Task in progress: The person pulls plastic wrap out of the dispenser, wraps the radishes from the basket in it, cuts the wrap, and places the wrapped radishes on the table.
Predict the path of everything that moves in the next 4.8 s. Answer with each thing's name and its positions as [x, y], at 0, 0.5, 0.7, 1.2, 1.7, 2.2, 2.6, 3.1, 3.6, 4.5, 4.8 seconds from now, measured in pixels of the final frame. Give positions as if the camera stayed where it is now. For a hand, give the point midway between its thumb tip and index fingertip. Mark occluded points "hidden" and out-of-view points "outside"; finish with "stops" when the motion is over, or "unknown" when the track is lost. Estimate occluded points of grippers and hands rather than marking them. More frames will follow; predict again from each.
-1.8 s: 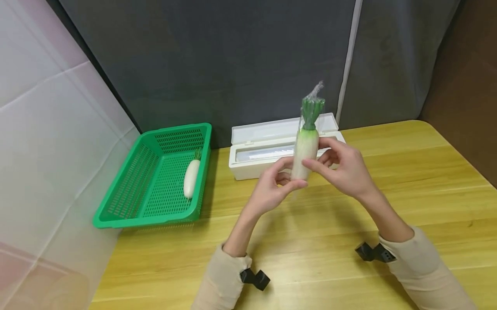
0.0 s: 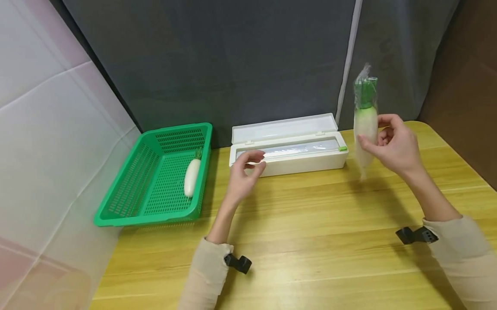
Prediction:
white radish wrapped in plastic: [366, 126] [381, 126] [387, 127] [399, 130] [403, 135] [409, 140] [416, 144] [415, 149] [417, 149] [422, 152] [422, 152]
left hand: [254, 159] [241, 156] [237, 156] [229, 157] stops
right hand: [355, 131] [370, 129] [376, 129] [388, 130] [394, 132] [400, 137] [407, 142] [408, 149] [411, 147] [390, 137] [370, 139]

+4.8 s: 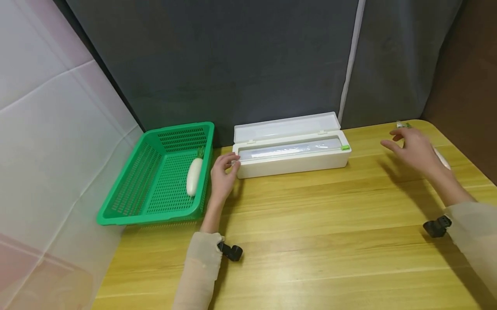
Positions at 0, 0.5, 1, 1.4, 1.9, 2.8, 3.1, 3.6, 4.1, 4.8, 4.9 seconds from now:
clear plastic wrap sheet: [290, 149] [290, 149] [290, 149] [290, 149] [290, 149] [290, 149] [290, 149] [289, 146] [288, 142] [288, 137] [287, 136]
left hand: [229, 159] [231, 159] [235, 158] [236, 159] [234, 157] [232, 155] [232, 153] [229, 150] [226, 145] [222, 137] [221, 135]
right hand: [373, 138] [344, 141] [325, 147] [324, 150] [324, 148] [326, 142] [326, 140] [326, 135] [327, 132] [328, 121] [328, 120]

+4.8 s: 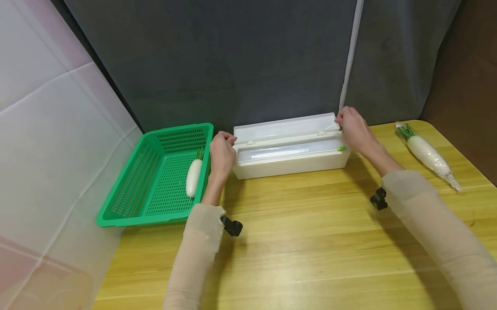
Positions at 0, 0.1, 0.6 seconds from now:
left hand: [222, 138] [221, 136] [219, 128]

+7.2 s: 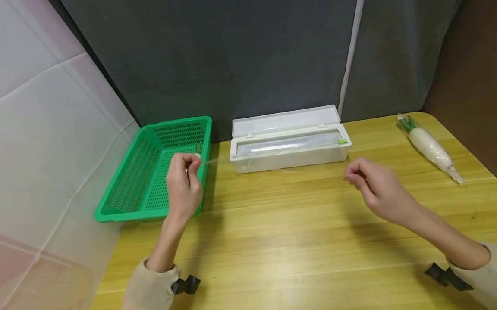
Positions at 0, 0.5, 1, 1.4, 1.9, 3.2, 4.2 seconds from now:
clear plastic wrap sheet: [280, 158] [280, 167] [280, 173] [283, 177] [288, 183] [296, 191] [296, 192]
left hand: [189, 161] [191, 173] [194, 185] [203, 196] [218, 212] [237, 232] [237, 233]
right hand: [333, 178] [327, 195] [321, 207] [323, 211] [333, 214] [339, 216] [339, 212]

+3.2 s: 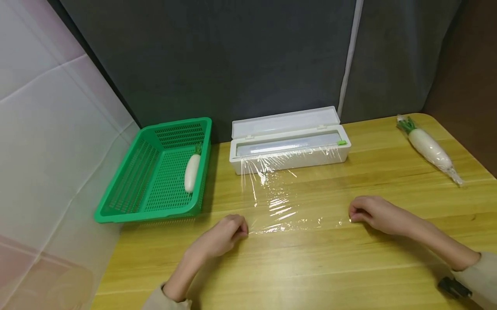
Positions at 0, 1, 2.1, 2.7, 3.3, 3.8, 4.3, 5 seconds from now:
left hand: [236, 233] [236, 234] [203, 186] [175, 161] [179, 157] [181, 161] [184, 174] [185, 172]

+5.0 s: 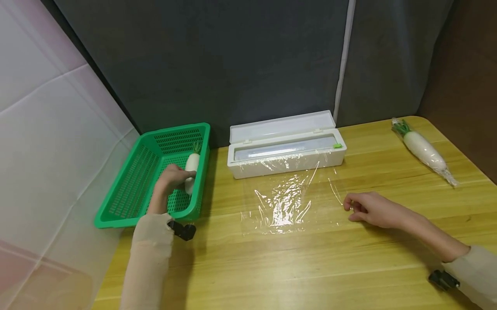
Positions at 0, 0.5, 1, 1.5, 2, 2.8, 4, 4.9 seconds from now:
white radish with green stalks: [191, 170] [192, 157] [191, 146] [203, 139] [225, 142] [272, 171] [296, 193] [294, 194]
left hand: [184, 177] [183, 165] [181, 153] [192, 145] [212, 151] [253, 178] [272, 194] [269, 193]

